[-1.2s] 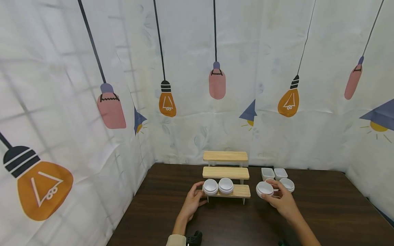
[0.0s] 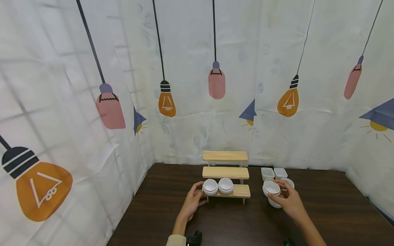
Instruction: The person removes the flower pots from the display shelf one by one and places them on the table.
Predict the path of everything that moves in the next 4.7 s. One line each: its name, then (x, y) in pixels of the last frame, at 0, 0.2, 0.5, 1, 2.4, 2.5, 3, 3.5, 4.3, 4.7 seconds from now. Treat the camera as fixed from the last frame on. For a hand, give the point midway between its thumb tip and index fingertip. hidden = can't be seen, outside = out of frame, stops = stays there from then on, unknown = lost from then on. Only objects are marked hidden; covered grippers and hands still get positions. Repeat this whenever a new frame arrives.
round white flower pot: (271, 189) (273, 189) (274, 189) (278, 190) (290, 192) (292, 192) (294, 193) (293, 195) stops
right hand: (267, 189) (268, 189) (270, 189) (274, 189) (287, 192) (288, 192) (291, 194) (289, 196) stops

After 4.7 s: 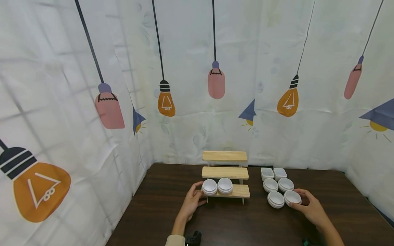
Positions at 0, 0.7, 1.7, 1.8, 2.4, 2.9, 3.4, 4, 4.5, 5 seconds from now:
right hand: (288, 199) (288, 199) (293, 192) (293, 190) (278, 186) (263, 189) (247, 194) (238, 193) (232, 190) (228, 188)

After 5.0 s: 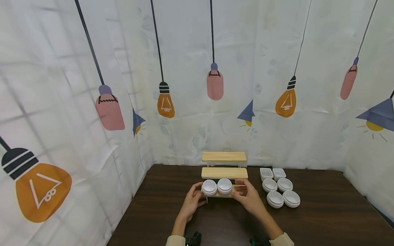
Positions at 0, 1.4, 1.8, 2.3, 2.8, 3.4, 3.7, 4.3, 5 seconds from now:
round white flower pot: (225, 186) (225, 186) (224, 186) (225, 186) (225, 186) (228, 185) (230, 185) (233, 186) (235, 188)
right hand: (227, 188) (219, 187) (219, 187) (219, 187) (220, 187) (223, 186) (224, 186) (228, 187) (230, 189)

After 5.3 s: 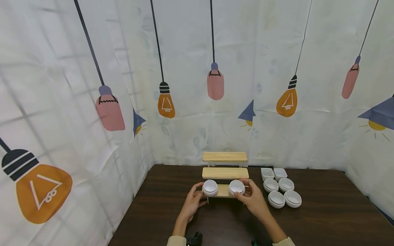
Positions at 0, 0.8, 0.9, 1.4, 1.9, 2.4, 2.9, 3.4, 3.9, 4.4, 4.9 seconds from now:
round white flower pot: (237, 188) (240, 187) (241, 187) (246, 187) (250, 187) (256, 188) (259, 190) (263, 192) (268, 195) (273, 198) (277, 202)
right hand: (231, 189) (235, 188) (236, 188) (242, 187) (245, 187) (251, 188) (256, 190) (260, 193) (264, 195) (269, 198) (274, 202)

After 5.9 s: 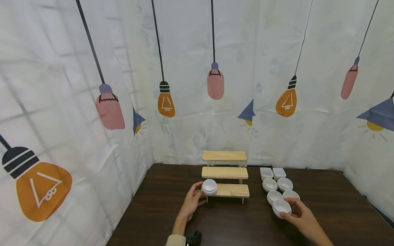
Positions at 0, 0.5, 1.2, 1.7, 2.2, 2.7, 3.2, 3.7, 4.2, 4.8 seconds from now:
right hand: (278, 208) (279, 212) (279, 215) (280, 215) (279, 215) (283, 209) (267, 202) (238, 195) (221, 191) (211, 187)

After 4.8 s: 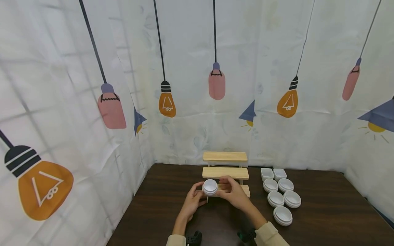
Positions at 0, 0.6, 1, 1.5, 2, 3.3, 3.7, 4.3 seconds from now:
round white flower pot: (210, 187) (210, 187) (210, 187) (212, 187) (213, 187) (218, 188) (223, 190) (233, 192)
right hand: (212, 187) (205, 188) (204, 188) (206, 188) (208, 188) (212, 190) (217, 191) (227, 194)

